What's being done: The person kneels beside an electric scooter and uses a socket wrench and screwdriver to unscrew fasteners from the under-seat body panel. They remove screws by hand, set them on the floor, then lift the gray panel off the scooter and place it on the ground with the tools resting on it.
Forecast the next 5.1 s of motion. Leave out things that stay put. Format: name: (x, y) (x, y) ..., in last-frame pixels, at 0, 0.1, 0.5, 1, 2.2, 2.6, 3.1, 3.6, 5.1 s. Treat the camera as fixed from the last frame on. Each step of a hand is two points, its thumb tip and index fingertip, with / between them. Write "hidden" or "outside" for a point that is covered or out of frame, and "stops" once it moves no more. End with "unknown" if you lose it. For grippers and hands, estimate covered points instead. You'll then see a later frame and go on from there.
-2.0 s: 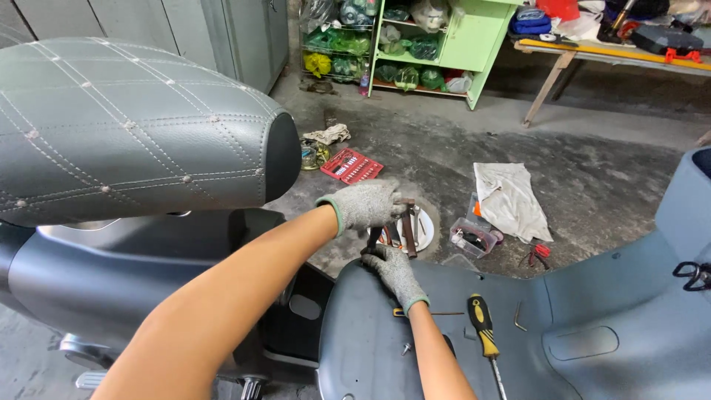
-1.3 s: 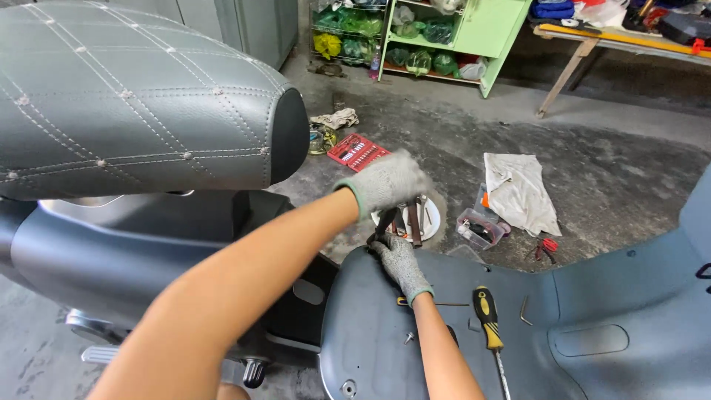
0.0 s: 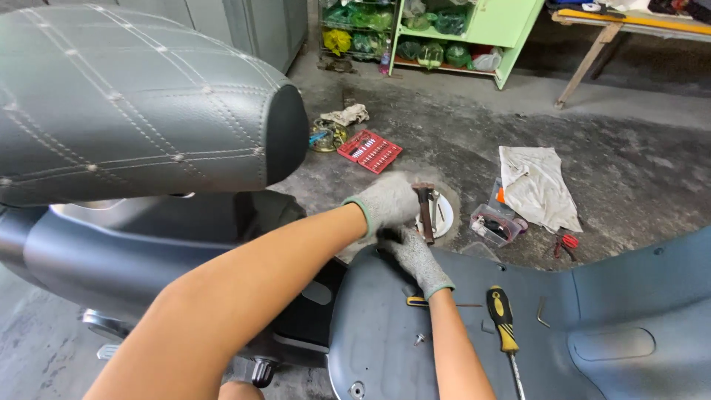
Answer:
T-handle socket wrench with black grip: (388, 231) (393, 231) (387, 219) (389, 213) (430, 192) (443, 181) (454, 180) (468, 176) outside
left hand: (420, 211)/(425, 200) (414, 202)/(412, 193) (374, 182)/(366, 181) (396, 232)/(394, 215) (387, 231)/(386, 225) (411, 222)/(410, 215) (388, 235)/(418, 223) (373, 244)/(381, 232) outside/(615, 375)
right hand: (383, 240)/(381, 233) (380, 242)/(384, 232) (380, 240)/(385, 235) (381, 240)/(377, 232) (408, 214)/(409, 197) (416, 203)/(420, 189) (423, 203)/(428, 195) (433, 201)/(435, 201) outside

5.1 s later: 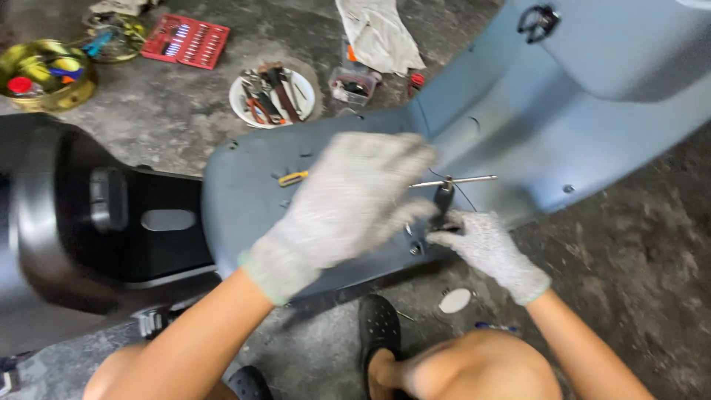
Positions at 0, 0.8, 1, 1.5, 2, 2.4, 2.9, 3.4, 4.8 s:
T-handle socket wrench with black grip: (442, 200) (465, 240) (467, 236) (465, 231) (463, 226) (461, 233) (461, 223) (454, 236) (464, 231)
left hand: (420, 203)/(422, 151) (463, 246)/(470, 229) (469, 250)/(473, 221) (490, 224)/(483, 220) (467, 213)/(448, 206) (470, 240)/(455, 220) (459, 232)/(452, 209) (463, 214)/(458, 207) (447, 230)/(445, 217)
right hand: (432, 238)/(435, 227) (426, 247)/(439, 227) (427, 247)/(437, 234) (435, 251)/(443, 246) (442, 236)/(453, 216) (435, 236)/(446, 225) (437, 228)/(448, 211) (425, 233)/(437, 216) (441, 242)/(434, 217)

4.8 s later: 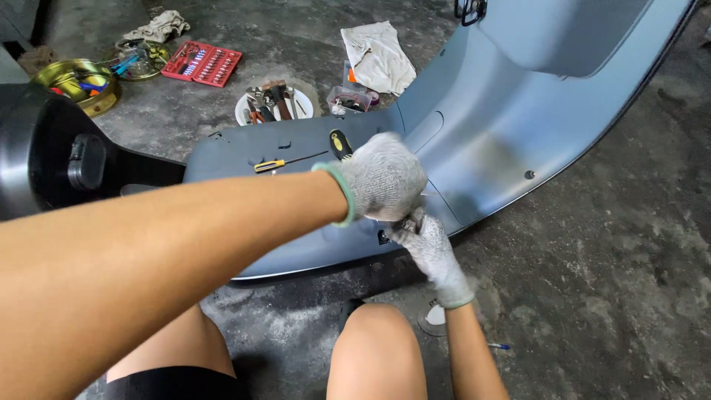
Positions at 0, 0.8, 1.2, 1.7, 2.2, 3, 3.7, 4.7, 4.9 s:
T-handle socket wrench with black grip: (409, 220) (404, 198) (395, 210) (403, 207) (396, 210) (395, 200) (386, 211) (384, 200) (383, 194)
left hand: (385, 212)/(385, 202) (388, 146)/(393, 137) (386, 215)/(394, 185) (397, 192)/(400, 189) (393, 210)/(423, 193) (387, 202)/(386, 196) (381, 204)/(377, 184) (360, 207)/(364, 182) (375, 213)/(380, 192)
right hand: (390, 231)/(392, 212) (378, 193)/(384, 202) (382, 215)/(380, 201) (378, 202)/(392, 188) (390, 212)/(385, 213) (373, 201)/(382, 192) (379, 223)/(375, 205) (384, 207)/(373, 206) (387, 211)/(383, 205)

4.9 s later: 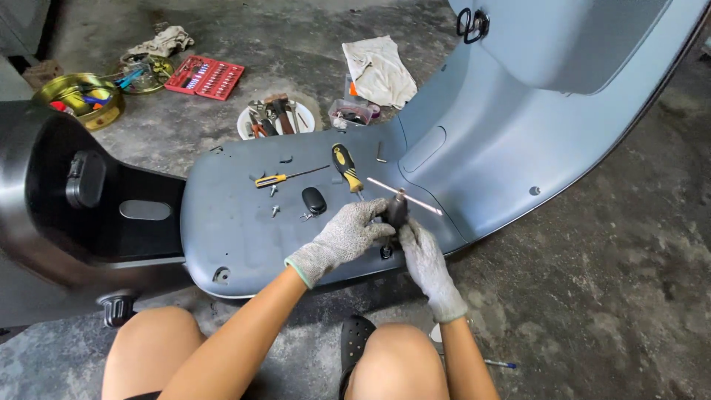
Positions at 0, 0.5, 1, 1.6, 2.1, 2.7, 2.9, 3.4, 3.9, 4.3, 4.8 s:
T-handle socket wrench with black grip: (397, 212) (395, 218) (401, 222) (354, 189) (291, 163) (269, 156) (267, 126) (326, 81) (335, 90) (326, 97) (339, 106)
left hand: (390, 233)/(394, 211) (401, 242)/(399, 206) (397, 243)/(401, 217) (383, 214)/(363, 187) (322, 182)/(308, 169) (301, 164)/(287, 154) (296, 130)/(282, 125) (334, 92)/(330, 81) (339, 110)/(345, 98) (322, 111)/(322, 99) (247, 183)/(250, 185)
right hand: (401, 230)/(396, 223) (396, 247)/(394, 236) (398, 241)/(403, 234) (384, 265)/(387, 253) (379, 260)/(386, 252) (383, 256)/(391, 251) (385, 246)/(396, 241) (359, 100)/(368, 102) (323, 56)/(336, 67) (328, 71)/(337, 71) (331, 97)/(335, 90)

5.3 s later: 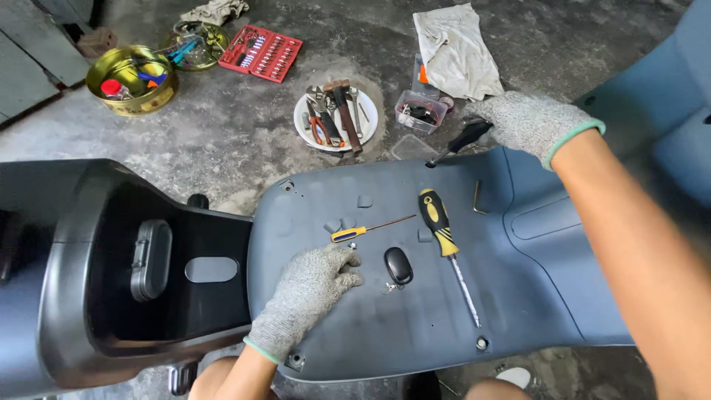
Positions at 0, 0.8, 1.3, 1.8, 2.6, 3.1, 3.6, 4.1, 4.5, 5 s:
T-handle socket wrench with black grip: (470, 134) (496, 115) (470, 125) (449, 134) (453, 145) (452, 134) (449, 146) (449, 131) (446, 136) (449, 138)
left hand: (359, 282)/(354, 271) (482, 119)/(472, 109) (482, 113)/(478, 103) (464, 110)/(479, 89) (475, 102)/(476, 89) (465, 93)/(470, 78) (475, 110)/(472, 102) (478, 93)/(498, 86) (460, 125)/(461, 104) (476, 83)/(460, 84)
right hand: (488, 135)/(474, 120) (464, 129)/(483, 90) (433, 172)/(439, 153) (436, 147)/(450, 140) (438, 151)/(446, 143) (435, 149)/(448, 141) (434, 152)/(446, 145) (434, 151)/(445, 146) (434, 153)/(444, 141) (433, 154)/(442, 148)

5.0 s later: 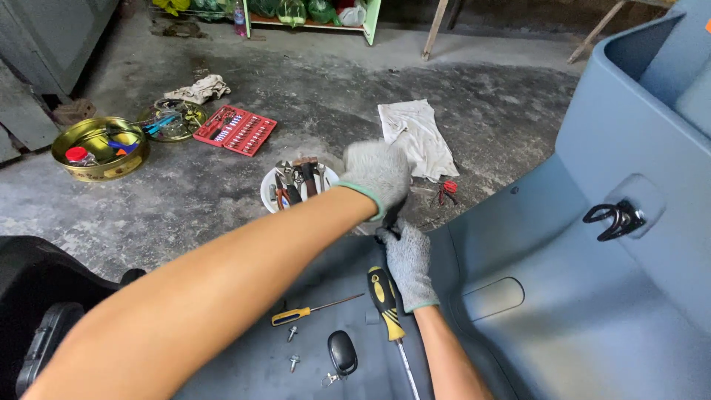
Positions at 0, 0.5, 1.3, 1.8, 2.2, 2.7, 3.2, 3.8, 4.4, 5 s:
T-handle socket wrench with black grip: (392, 217) (391, 212) (389, 221) (393, 199) (390, 207) (394, 212) (389, 206) (396, 204) (386, 213) (395, 197)
left hand: (408, 171)/(397, 170) (400, 189)/(434, 196) (409, 195)/(400, 184) (396, 158)/(386, 153) (399, 191)/(404, 177) (414, 169)/(407, 159) (400, 189)/(411, 176) (406, 171)/(395, 157) (397, 195)/(400, 189) (373, 175)/(363, 181)

